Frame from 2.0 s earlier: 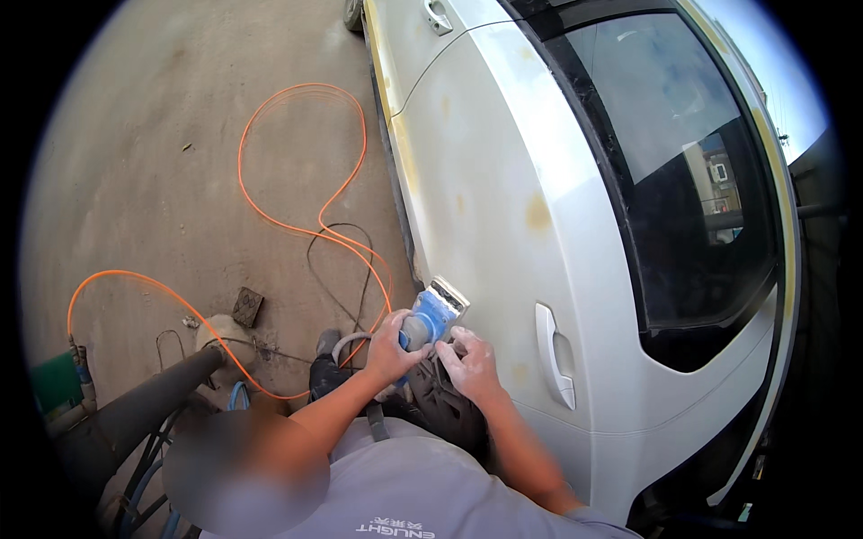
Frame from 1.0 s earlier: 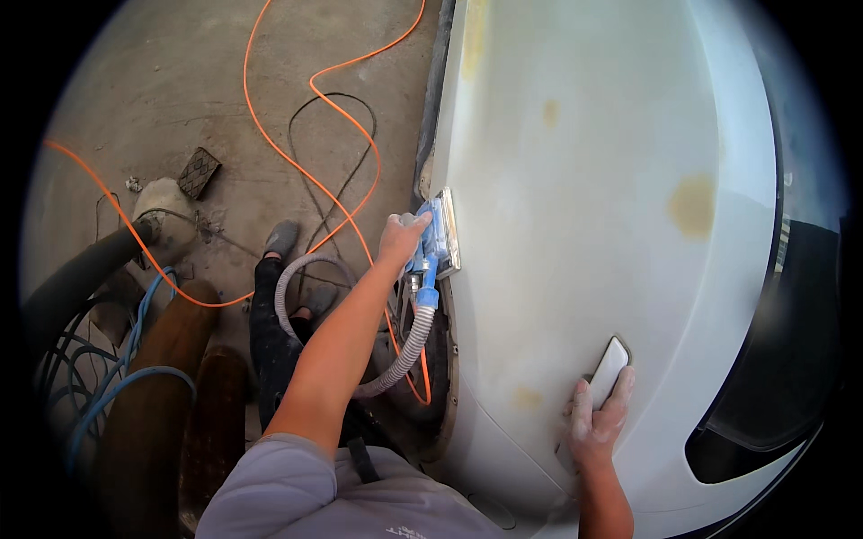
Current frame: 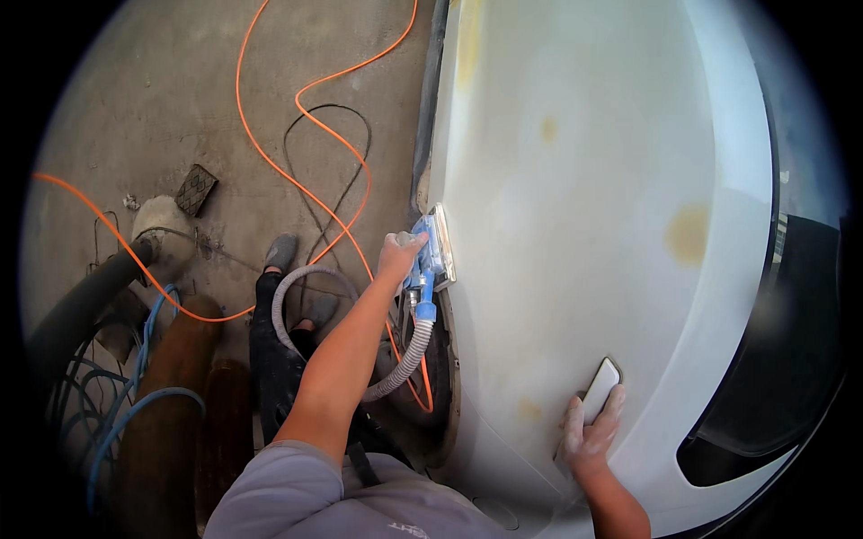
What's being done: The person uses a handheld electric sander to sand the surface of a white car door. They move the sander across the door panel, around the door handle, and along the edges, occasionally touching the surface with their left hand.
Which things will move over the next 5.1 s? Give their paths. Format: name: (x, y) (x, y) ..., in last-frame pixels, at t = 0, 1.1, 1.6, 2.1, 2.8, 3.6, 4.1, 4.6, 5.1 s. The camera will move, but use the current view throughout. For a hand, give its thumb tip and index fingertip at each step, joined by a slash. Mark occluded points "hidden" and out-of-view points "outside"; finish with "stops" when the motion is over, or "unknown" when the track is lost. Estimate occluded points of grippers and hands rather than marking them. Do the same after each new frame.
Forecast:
blue handheld sander with attached hoses: (430, 252) (432, 265) (431, 265) (429, 232) (408, 231) (445, 291) (437, 284) (440, 276) (439, 285)
left hand: (426, 235)/(405, 240) (429, 250)/(408, 251) (424, 249)/(405, 253) (426, 216)/(406, 217) (387, 221)/(402, 220) (445, 280)/(420, 277) (426, 265)/(409, 269) (431, 258)/(416, 266) (432, 269)/(413, 274)

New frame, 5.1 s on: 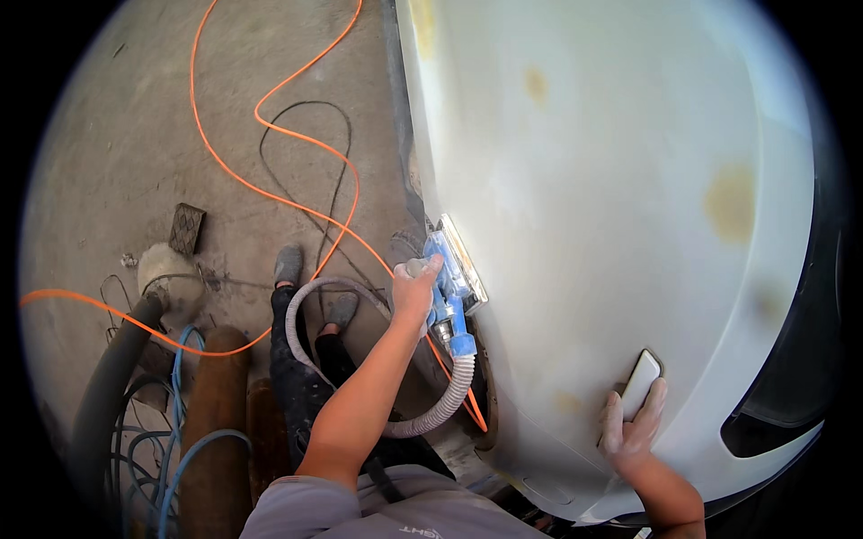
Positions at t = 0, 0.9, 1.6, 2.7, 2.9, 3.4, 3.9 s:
blue handheld sander with attached hoses: (450, 271) (453, 268) (436, 249) (428, 228) (463, 279) (452, 276) (440, 263)
left hand: (438, 258)/(421, 264) (442, 254)/(423, 264) (423, 228)/(412, 240) (414, 206)/(406, 223) (453, 270)/(428, 276) (433, 260)/(424, 269) (423, 242)/(423, 253)
right hand: (621, 396)/(655, 379) (621, 396)/(660, 375) (608, 407)/(631, 386) (623, 392)/(658, 372) (619, 399)/(654, 378) (623, 395)/(657, 376) (619, 396)/(649, 378)

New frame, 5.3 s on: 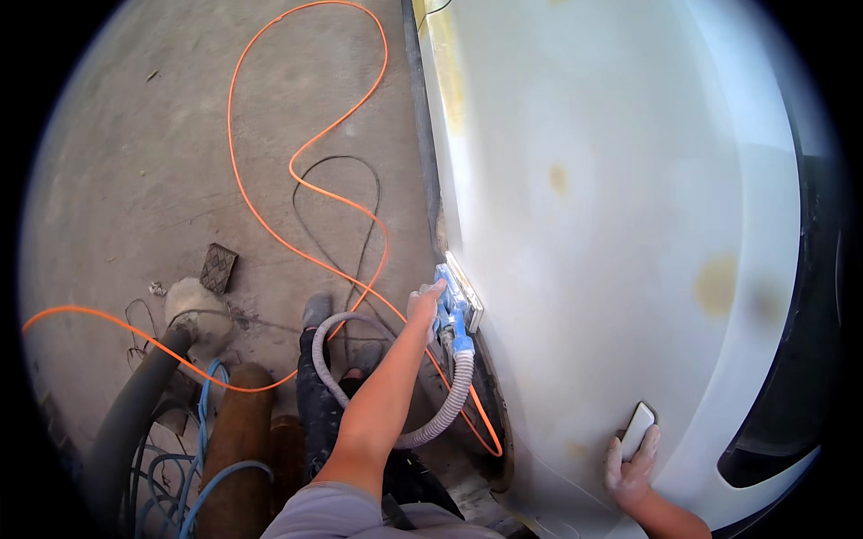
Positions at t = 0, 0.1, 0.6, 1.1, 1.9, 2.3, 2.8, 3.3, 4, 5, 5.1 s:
blue handheld sander with attached hoses: (454, 299) (465, 317) (474, 328) (474, 328) (464, 303) (457, 293) (465, 305) (472, 321) (474, 323) (462, 304) (467, 311)
left hand: (446, 282)/(439, 293) (453, 306)/(443, 313) (466, 319)/(446, 323) (469, 320)/(446, 323) (457, 294)/(437, 300) (448, 282)/(432, 288) (460, 297)/(439, 303) (469, 310)/(446, 314) (469, 311)/(446, 315) (458, 299)/(441, 307) (460, 299)/(443, 308)
right hand: (615, 447)/(650, 429) (613, 445)/(644, 431) (620, 449)/(652, 433) (630, 443)/(665, 422) (629, 442)/(665, 413) (630, 439)/(651, 422) (632, 444)/(653, 423) (632, 445)/(668, 419) stops

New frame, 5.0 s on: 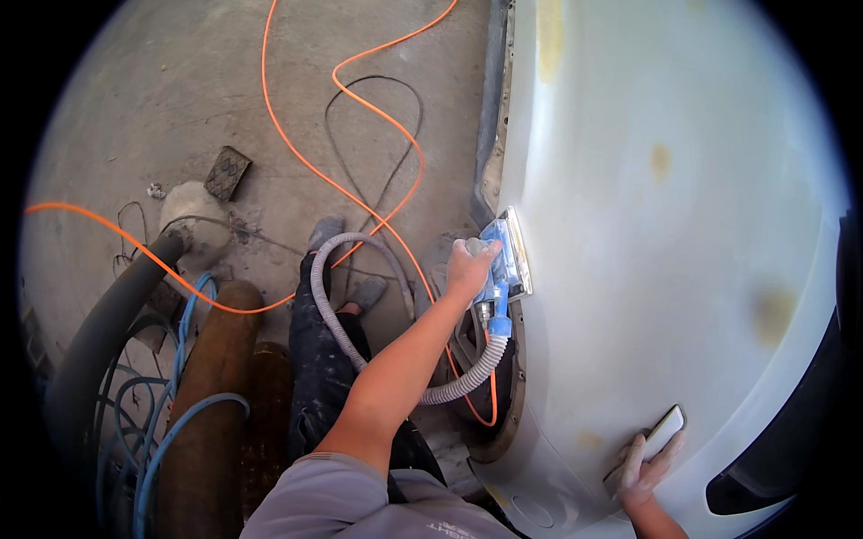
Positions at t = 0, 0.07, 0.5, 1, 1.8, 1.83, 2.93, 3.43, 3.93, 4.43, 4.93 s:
blue handheld sander with attached hoses: (502, 261) (505, 270) (503, 260) (502, 259) (510, 263) (506, 253) (507, 247) (508, 301) (509, 312) (510, 301) (498, 279)
left hand: (501, 255)/(476, 259) (503, 255)/(478, 260) (502, 251)/(479, 257) (500, 246)/(475, 249) (512, 265)/(486, 241) (510, 252)/(483, 230) (511, 247)/(482, 235) (511, 294)/(484, 285) (511, 304)/(483, 293) (509, 286)/(482, 279) (498, 264)/(472, 265)

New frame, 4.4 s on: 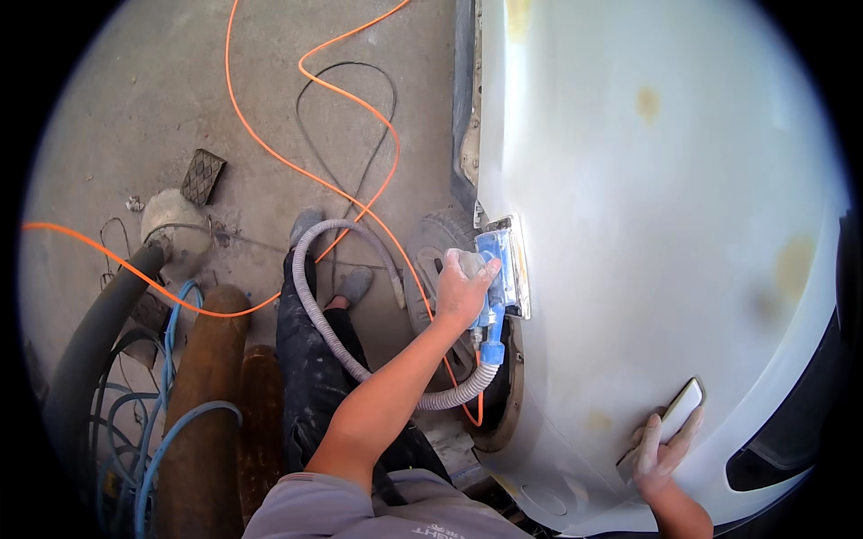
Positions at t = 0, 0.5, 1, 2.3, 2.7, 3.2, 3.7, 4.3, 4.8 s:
blue handheld sander with attached hoses: (498, 274) (482, 252) (480, 255) (483, 248) (486, 246) (486, 258) (488, 262) (477, 243) (478, 234)
left hand: (494, 256)/(464, 253) (479, 234)/(453, 240) (478, 237)/(453, 241) (485, 246)/(459, 243) (487, 237)/(458, 233) (486, 247)/(459, 243) (488, 253)/(461, 248) (478, 238)/(454, 238) (479, 221)/(453, 222)

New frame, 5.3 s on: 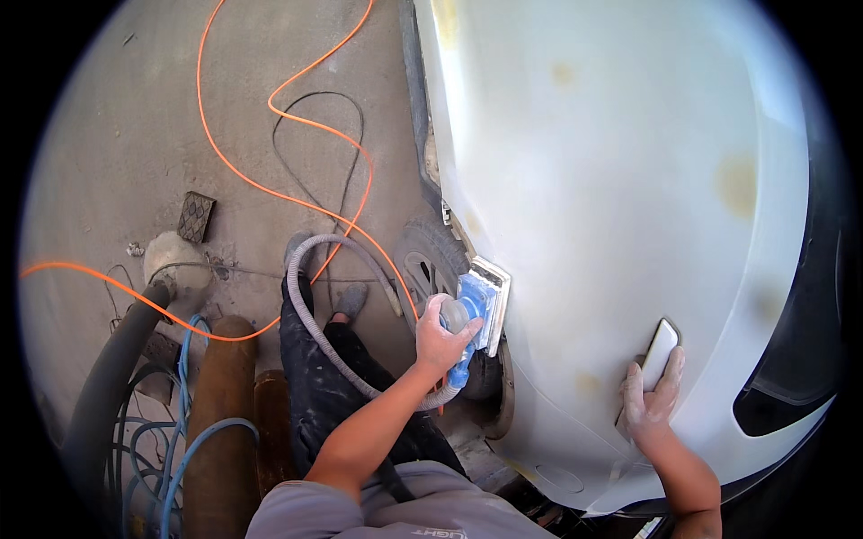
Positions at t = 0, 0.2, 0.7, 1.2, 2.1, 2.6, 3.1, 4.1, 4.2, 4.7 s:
blue handheld sander with attached hoses: (476, 310) (413, 301) (397, 362) (665, 440) (697, 384) (697, 382) (684, 326) (604, 469) (585, 481) (490, 484)
left hand: (476, 319)/(445, 299) (417, 311)/(385, 298) (403, 381)/(347, 366) (622, 529)/(639, 489) (465, 174)/(448, 177) (479, 207)/(456, 197) (522, 270)/(496, 249) (546, 482)/(566, 465) (533, 480)/(552, 462) (485, 461)/(491, 450)
right hand: (633, 374)/(672, 346) (621, 357)/(660, 328) (498, 425)/(529, 412) (566, 449)/(603, 421) (613, 427)/(659, 383) (618, 430)/(660, 383) (603, 397)/(648, 356) (585, 521)/(599, 502) (583, 518)/(584, 503) (484, 496)/(481, 488)

